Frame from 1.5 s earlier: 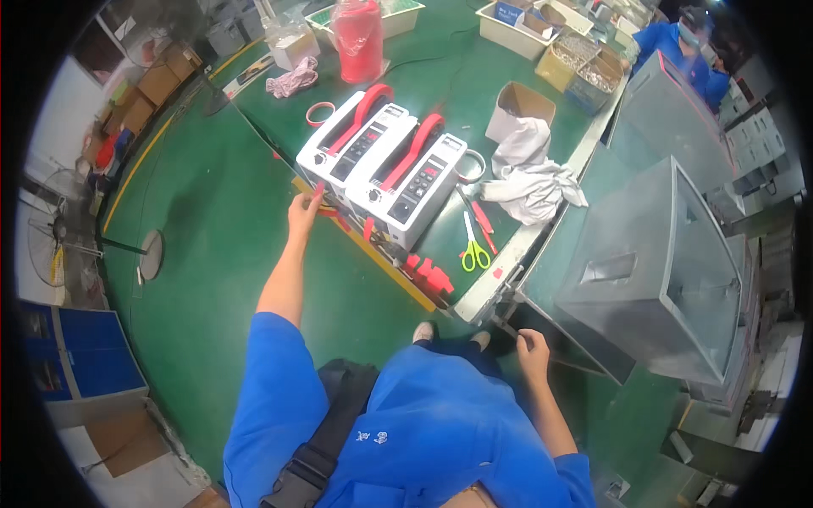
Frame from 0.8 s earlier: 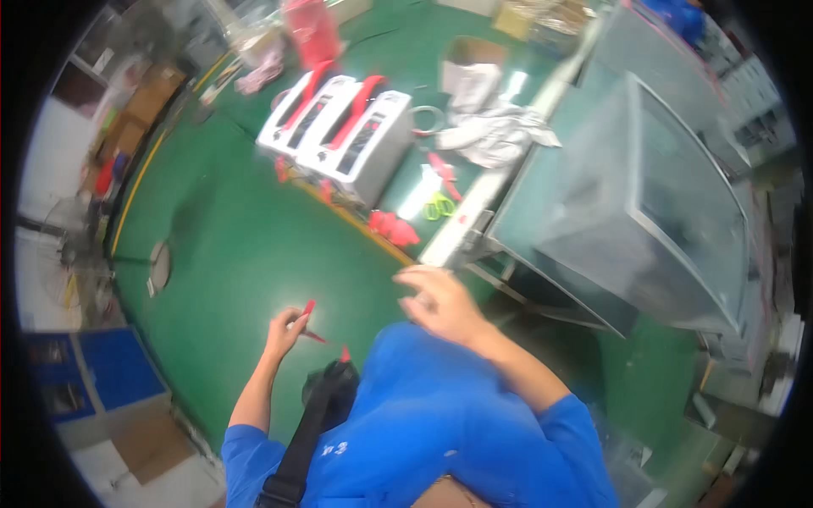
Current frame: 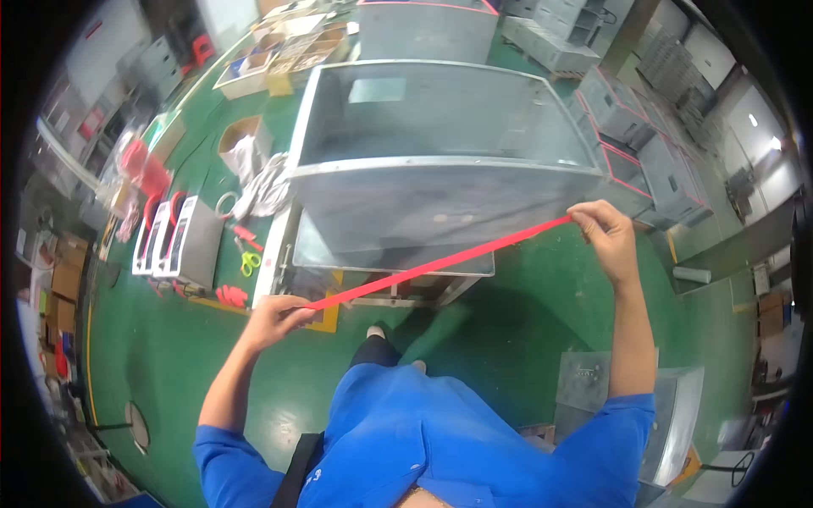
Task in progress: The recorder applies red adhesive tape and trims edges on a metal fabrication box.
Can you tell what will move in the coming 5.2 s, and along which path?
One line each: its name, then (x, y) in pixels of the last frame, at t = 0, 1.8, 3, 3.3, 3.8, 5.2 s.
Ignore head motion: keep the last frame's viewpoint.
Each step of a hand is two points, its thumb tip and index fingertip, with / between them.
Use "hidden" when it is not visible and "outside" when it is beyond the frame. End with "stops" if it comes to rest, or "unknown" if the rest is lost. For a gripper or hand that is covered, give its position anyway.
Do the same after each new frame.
long red tape strip: (442, 263) (486, 172) stops
left hand: (310, 314)/(311, 309) (256, 177)/(256, 182) stops
right hand: (576, 217)/(573, 214) (592, 170)/(591, 174) (594, 173)/(594, 174) (595, 174)/(595, 175) (596, 173)/(596, 175) (599, 169)/(595, 168)

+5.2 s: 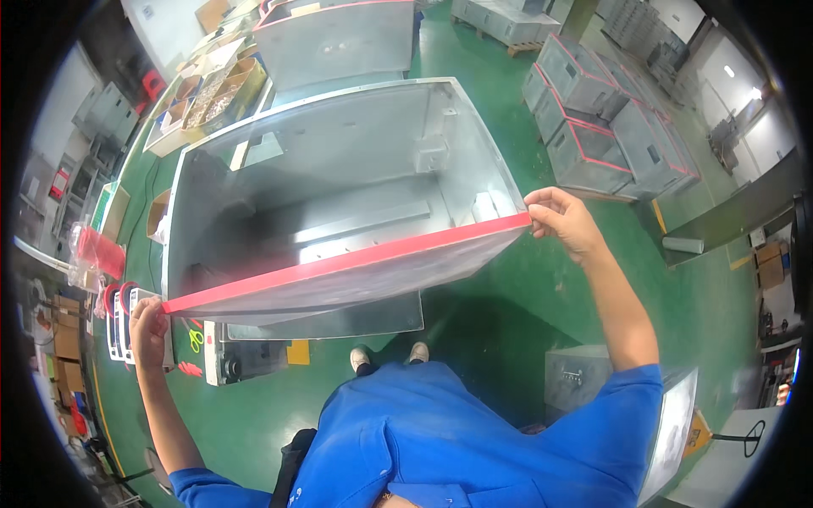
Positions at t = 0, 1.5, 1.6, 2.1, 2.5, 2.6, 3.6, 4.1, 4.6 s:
long red tape strip: (349, 260) (322, 267) (322, 266) (309, 268) (296, 271) (293, 271) (274, 273) (269, 275) (326, 269)
left hand: (153, 301)/(155, 303) (164, 299)/(166, 299) (166, 299)/(165, 301) (169, 299)/(169, 298) (172, 298)/(170, 298) (172, 297)/(170, 298) (176, 296)/(174, 301) (178, 298)/(172, 292) (171, 311)/(171, 296)
right hand: (532, 208)/(529, 201) (445, 261)/(445, 228) (425, 269)/(420, 233) (414, 273)/(403, 238) (350, 294)/(333, 256) (329, 297)/(310, 259) (306, 295)/(284, 265) (256, 312)/(233, 282) (198, 334)/(184, 304)

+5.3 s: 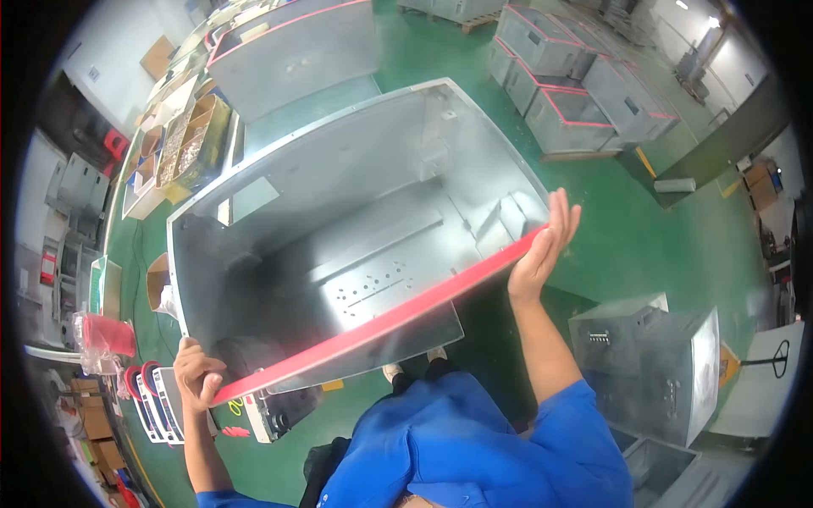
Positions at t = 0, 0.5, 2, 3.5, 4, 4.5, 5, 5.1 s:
gray metal box: (362, 241) (336, 231) (437, 276) (345, 260) stops
long red tape strip: hidden hidden hidden (193, 443) (230, 481) (301, 452) (354, 369) (366, 369)
left hand: (222, 377)/(218, 369) (371, 389)/(366, 374) (310, 345)/(306, 318) (185, 442)/(190, 446) (238, 475)/(238, 471) (246, 467)/(247, 461) (185, 416)/(188, 412) (178, 408)/(180, 404)
right hand: (548, 236)/(557, 202) (453, 77)/(451, 70) (458, 395)/(443, 395) (414, 414)/(418, 408) (229, 479)/(220, 470) (396, 416)/(397, 415) (588, 288)/(586, 272) (585, 282)/(583, 267)

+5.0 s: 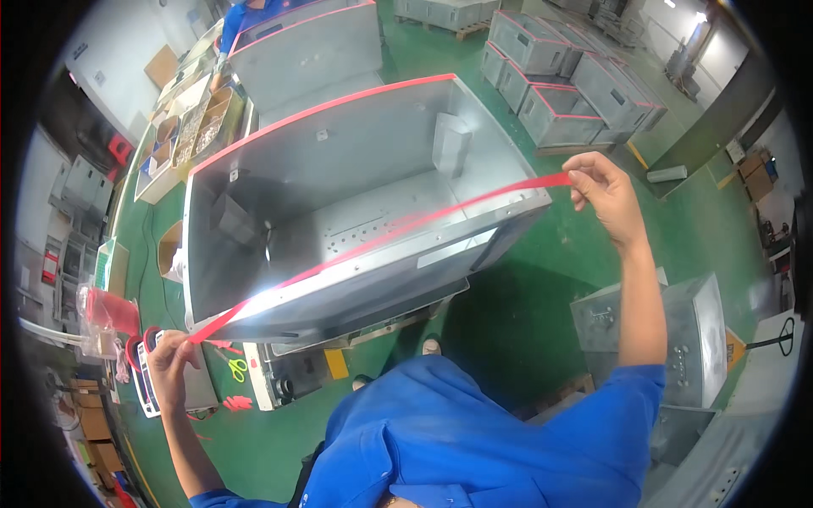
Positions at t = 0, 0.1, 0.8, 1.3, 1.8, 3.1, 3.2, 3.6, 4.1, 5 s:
long red tape strip: (375, 241) (382, 246) (386, 250) (389, 261) (386, 261) (385, 262) (380, 263) (373, 265) (370, 265) (346, 276)
left hand: (189, 343)/(192, 341) (182, 332)/(185, 331) (169, 324)/(170, 326) (173, 329)/(171, 336) (172, 330)/(171, 334) (175, 329)/(173, 332) (174, 329)/(173, 331) (180, 326)/(179, 329) (183, 328)/(181, 329) (194, 325)/(190, 332)
right hand: (571, 176)/(567, 167) (569, 175)/(566, 168) (549, 180)/(550, 184) (539, 196)/(542, 197) (539, 197)/(541, 198) (547, 188)/(544, 189) (542, 191)/(541, 189) (545, 191)/(544, 190) (546, 190)/(546, 186) (448, 259)/(435, 227)

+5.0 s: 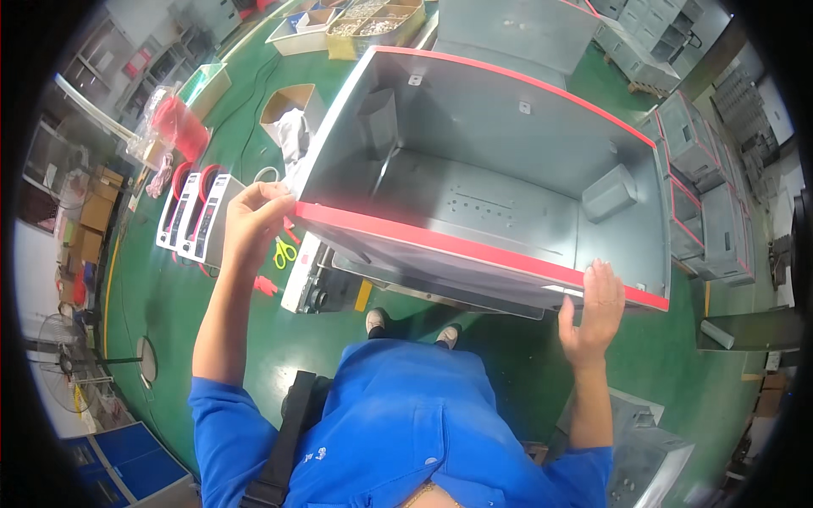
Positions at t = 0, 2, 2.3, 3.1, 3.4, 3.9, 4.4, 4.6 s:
gray metal box: (483, 188) (483, 188) (483, 188) (483, 188) (483, 188) (496, 199) (465, 192) (489, 190)
long red tape strip: (480, 253) (444, 241) (441, 242) (439, 242) (485, 251) (574, 233) stops
left hand: (290, 200)/(280, 204) (304, 199)/(294, 206) (305, 201)/(296, 207) (283, 199)/(285, 184) (292, 175)/(302, 152) (341, 178)/(344, 168) (446, 290)/(453, 266) (465, 314)/(476, 286)
right hand: (573, 299)/(590, 270) (512, 284)/(520, 249) (511, 284)/(520, 251) (296, 239)/(295, 203) (390, 267)/(405, 229) (659, 298)/(676, 287) (647, 140)/(646, 131) (626, 171)/(631, 151)

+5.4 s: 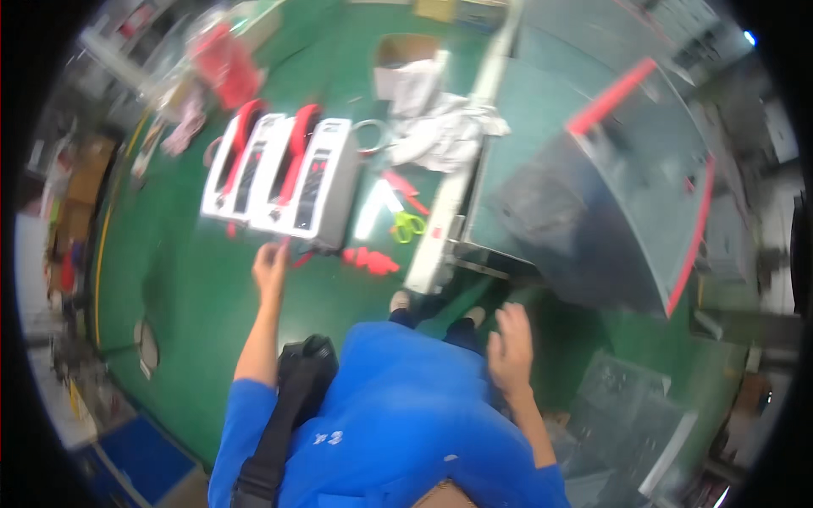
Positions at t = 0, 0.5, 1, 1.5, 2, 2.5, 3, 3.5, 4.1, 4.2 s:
short red tape strip: (295, 258) (476, 332) (659, 299) (695, 261) (676, 251) (671, 250) stops
left hand: (285, 243)/(283, 252) (451, 331)/(456, 320) (521, 250)/(526, 239) (552, 132)/(549, 128) (553, 113)/(544, 112) (550, 112)/(543, 112) (550, 111)/(544, 110) stops
right hand: (495, 336)/(501, 313) (471, 337)/(474, 323) (670, 338)/(679, 333) (688, 313)/(685, 312) (664, 313)/(660, 314) stops

